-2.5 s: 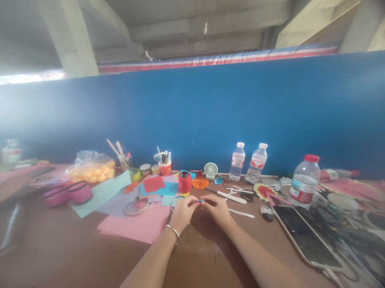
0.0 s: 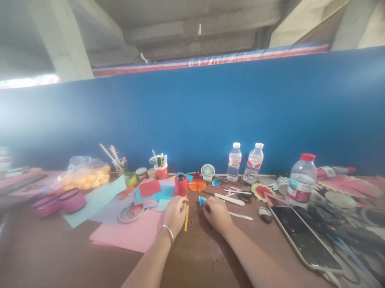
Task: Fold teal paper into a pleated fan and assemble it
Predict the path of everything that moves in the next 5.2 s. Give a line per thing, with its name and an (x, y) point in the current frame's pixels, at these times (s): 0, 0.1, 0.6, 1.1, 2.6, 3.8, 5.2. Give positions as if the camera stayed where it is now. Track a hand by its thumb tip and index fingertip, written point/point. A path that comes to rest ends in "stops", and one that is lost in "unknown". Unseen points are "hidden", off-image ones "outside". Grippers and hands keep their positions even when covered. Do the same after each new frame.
teal pleated paper fan: (203, 203) (202, 198) (201, 207) (200, 208) (198, 211) (204, 225) (202, 214)
thin white tape roll: (176, 209) (176, 209) (176, 209) (178, 205) (174, 202) (169, 200) (195, 209)
small light teal paper square: (163, 205) (163, 205) (163, 205) (163, 205) (175, 226) (182, 227) (182, 227)
left hand: (184, 204)/(188, 202) (186, 207)/(191, 206) (165, 200)/(170, 193) (174, 197)/(175, 191) (174, 193)/(175, 194) (176, 194)/(177, 196) (188, 201)/(188, 200)
right hand: (207, 208)/(206, 209) (206, 205)/(205, 207) (206, 203)/(204, 205) (203, 206)/(202, 199) (187, 226)/(180, 219) (208, 217)/(207, 218) (209, 207)/(202, 203)

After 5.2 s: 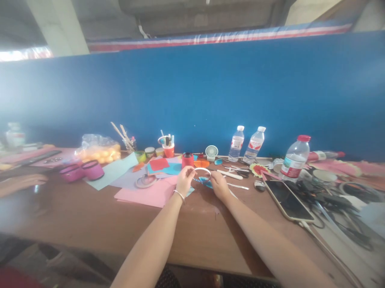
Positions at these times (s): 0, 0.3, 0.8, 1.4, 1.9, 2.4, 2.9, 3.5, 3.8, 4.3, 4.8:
thin white tape roll: (202, 174) (204, 171) (207, 169) (208, 168) (211, 170) (206, 168) (205, 165) (208, 164) (214, 151) (226, 139) (218, 133)
left hand: (195, 171)/(195, 171) (197, 173)/(198, 171) (201, 176)/(201, 176) (198, 175)/(199, 174) (194, 170)/(192, 161) (192, 170)/(195, 168) (201, 175)/(202, 174) (203, 178)/(204, 178) (201, 172)/(204, 172) (212, 154)/(213, 157) (209, 158)/(207, 162)
right hand: (212, 177)/(206, 175) (213, 172)/(208, 173) (210, 173)/(206, 169) (228, 164)/(224, 166) (208, 172)/(206, 177) (206, 175)/(202, 177) (207, 174)/(203, 173) (213, 170)/(211, 170) (211, 157)/(210, 160) (222, 148)/(220, 150) (233, 146)/(232, 145)

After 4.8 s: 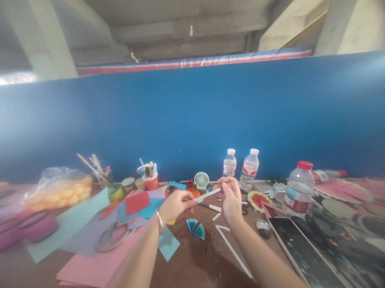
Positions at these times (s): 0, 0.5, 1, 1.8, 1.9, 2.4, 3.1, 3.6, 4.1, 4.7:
teal pleated paper fan: (196, 229) (196, 229) (196, 229) (196, 229) (196, 229) (196, 229) (198, 233) (197, 209) (201, 213) (203, 213)
thin white tape roll: (196, 201) (181, 207) hidden (181, 219) (174, 202) (180, 237) (176, 246) stops
short piece of white tape: (211, 193) (204, 197) (197, 201) (199, 195) (207, 191) (219, 176) (219, 181) (212, 185) (205, 191) (207, 189)
left hand: (197, 201)/(196, 205) (194, 206)/(194, 207) (197, 204)/(201, 205) (190, 196)/(192, 203) (183, 192)/(185, 198) (183, 229)/(181, 226) (195, 218)/(200, 215) (194, 197)/(194, 183) (199, 199)/(199, 182) (201, 197)/(204, 193)
right hand: (227, 184)/(226, 182) (199, 203)/(193, 200) (204, 199)/(199, 200) (206, 196)/(202, 200) (212, 191)/(209, 195) (222, 184)/(222, 177) (219, 185)/(221, 181) (208, 199)/(210, 182) (205, 196)/(210, 183) (205, 196)/(209, 183)

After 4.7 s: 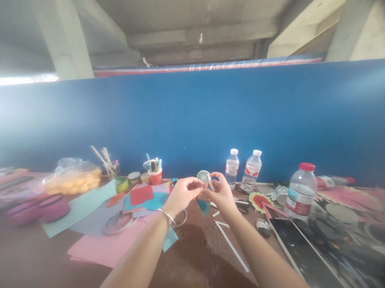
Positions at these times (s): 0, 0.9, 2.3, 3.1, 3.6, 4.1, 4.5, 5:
teal pleated paper fan: (203, 204) (207, 189) (205, 183) (205, 183) (204, 183) stops
short piece of white tape: (208, 182) (203, 182) (203, 182) (204, 182) (205, 182) (201, 181) stops
left hand: (202, 188)/(205, 186) (202, 182)/(203, 182) (205, 186)/(203, 181) (207, 186)/(204, 182) (207, 186)/(206, 182) (198, 180)/(197, 170) (197, 176)/(194, 169) (196, 176)/(196, 173)
right hand: (206, 188)/(210, 177) (209, 182)/(207, 185) (208, 183)/(205, 185) (210, 184)/(206, 187) (209, 185)/(208, 186) (204, 186)/(203, 180) (206, 185)/(208, 184) (206, 186)/(207, 186)

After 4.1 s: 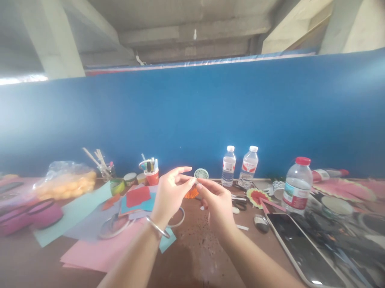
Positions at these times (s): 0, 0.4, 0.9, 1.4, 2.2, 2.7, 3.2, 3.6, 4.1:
teal pleated paper fan: (197, 183) (196, 184) (196, 182) (200, 187) (196, 192) (195, 195) (196, 191) (197, 183) (193, 184)
left hand: (193, 179)/(192, 169) (192, 176)/(189, 168) (191, 175)/(191, 172) (197, 182)/(197, 175) (194, 186)/(197, 185) (191, 185)/(193, 183) (195, 185)/(198, 181) (199, 185)/(199, 177) (191, 178)/(189, 172)
right hand: (200, 186)/(199, 180) (201, 185)/(204, 183) (201, 185)/(203, 185) (202, 183)/(200, 185) (202, 185)/(202, 192) (203, 185)/(203, 191) (202, 185)/(201, 192) (203, 184)/(203, 192) (200, 184)/(197, 190)

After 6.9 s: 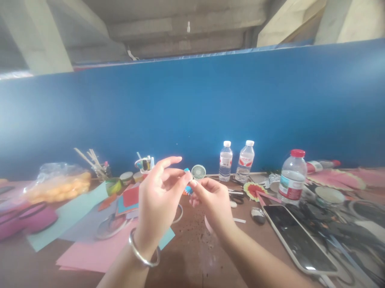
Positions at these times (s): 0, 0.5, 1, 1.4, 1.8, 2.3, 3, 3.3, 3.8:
teal pleated paper fan: (188, 182) (185, 185) (185, 184) (192, 176) (189, 176) (189, 177) (186, 175) (185, 175) (188, 173)
short piece of white tape: (192, 182) (185, 175) (186, 176) (192, 177) (189, 175) (190, 174) (186, 173) (185, 173) (188, 172)
left hand: (188, 174)/(181, 162) (184, 170)/(182, 162) (183, 170)/(180, 163) (189, 179)/(188, 168) (187, 176)/(185, 165) (188, 177)/(186, 167) (187, 176)/(180, 162) (188, 175)/(179, 161) (190, 176)/(180, 164)

